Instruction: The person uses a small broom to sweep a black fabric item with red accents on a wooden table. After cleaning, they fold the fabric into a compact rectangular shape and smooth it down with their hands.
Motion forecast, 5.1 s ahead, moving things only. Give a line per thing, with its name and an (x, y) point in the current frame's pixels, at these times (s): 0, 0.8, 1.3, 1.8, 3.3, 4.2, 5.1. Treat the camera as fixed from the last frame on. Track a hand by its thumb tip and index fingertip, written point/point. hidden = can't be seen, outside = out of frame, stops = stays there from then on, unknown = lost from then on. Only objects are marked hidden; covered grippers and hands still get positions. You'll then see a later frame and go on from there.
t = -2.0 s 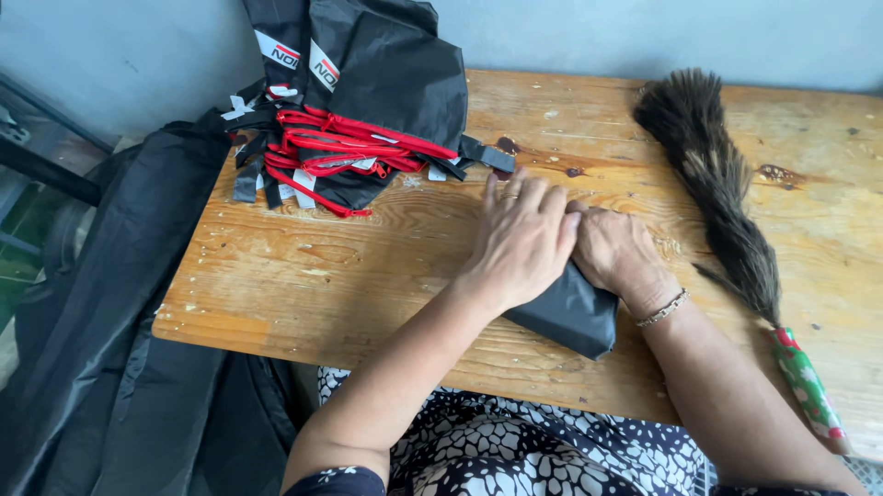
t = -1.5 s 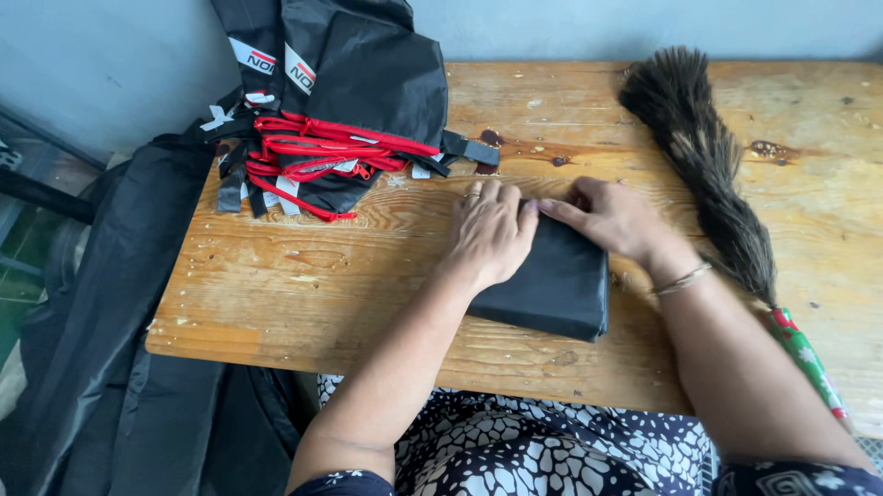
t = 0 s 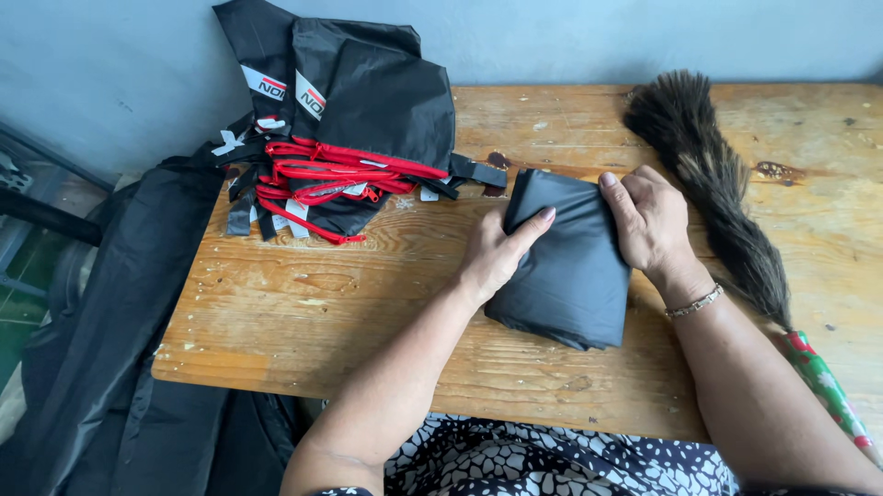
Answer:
folded black fabric: (563, 259) (547, 249) (552, 254) (555, 234) (569, 224) (580, 197) (583, 213)
left hand: (556, 216)/(535, 239) (526, 202)/(501, 212) (520, 203)/(503, 220) (532, 197)/(511, 172) (550, 215)/(504, 209) (547, 235)/(523, 177) (567, 245)/(542, 175)
right hand: (606, 175)/(619, 207) (530, 242)/(555, 187) (516, 263)/(551, 193) (580, 233)/(613, 143) (564, 290)/(597, 248) (578, 247)/(579, 202) (594, 258)/(647, 132)

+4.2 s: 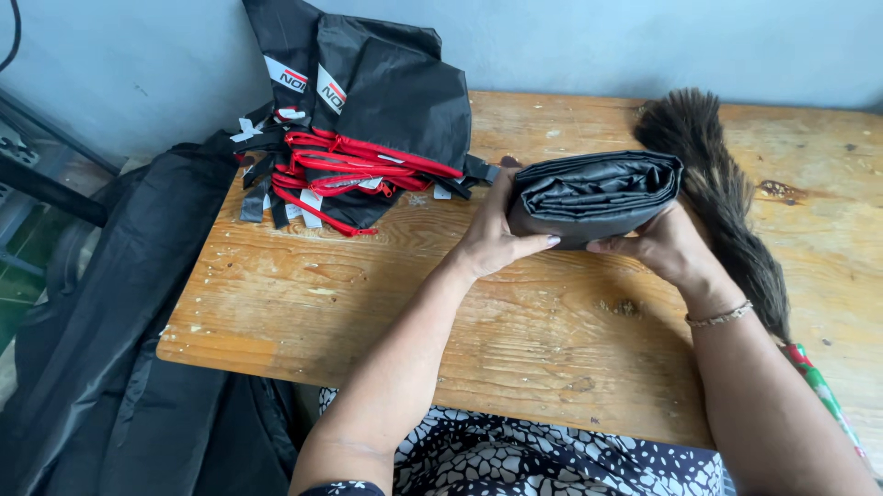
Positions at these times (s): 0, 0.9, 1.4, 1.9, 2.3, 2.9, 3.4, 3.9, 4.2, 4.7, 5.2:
folded black fabric: (593, 201) (599, 214) (607, 224) (556, 255) (559, 296) (559, 234) (527, 188) (534, 183) (529, 173) (528, 180) (556, 216)
left hand: (559, 236)/(539, 179) (580, 246)/(558, 177) (579, 225)/(540, 212) (549, 194)/(521, 209) (558, 215)/(534, 243) (499, 183)/(497, 201) (453, 168)/(470, 194) (456, 160)/(476, 184) (448, 161)/(470, 182) (455, 162)/(471, 189) (559, 210)/(507, 198)
right hand: (587, 250)/(591, 206) (607, 259)/(667, 138) (622, 231)/(670, 204) (606, 208)/(626, 237) (571, 238)/(582, 191) (604, 203)/(652, 175) (556, 293)/(569, 178) (583, 246)/(576, 217) (592, 237)/(587, 216) (585, 237)/(579, 211) (599, 233)/(604, 184)

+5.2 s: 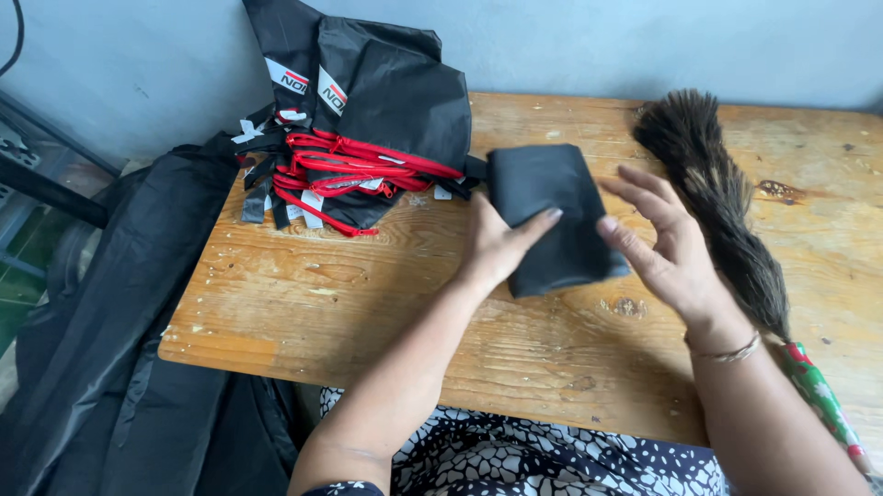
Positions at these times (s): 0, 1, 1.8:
folded black fabric: (555, 218) (570, 251) (554, 257)
left hand: (557, 212)/(506, 200) (527, 211)/(509, 223) (601, 244)/(559, 203)
right hand: (597, 235)/(602, 186) (604, 223)/(621, 172) (550, 262)/(558, 208)

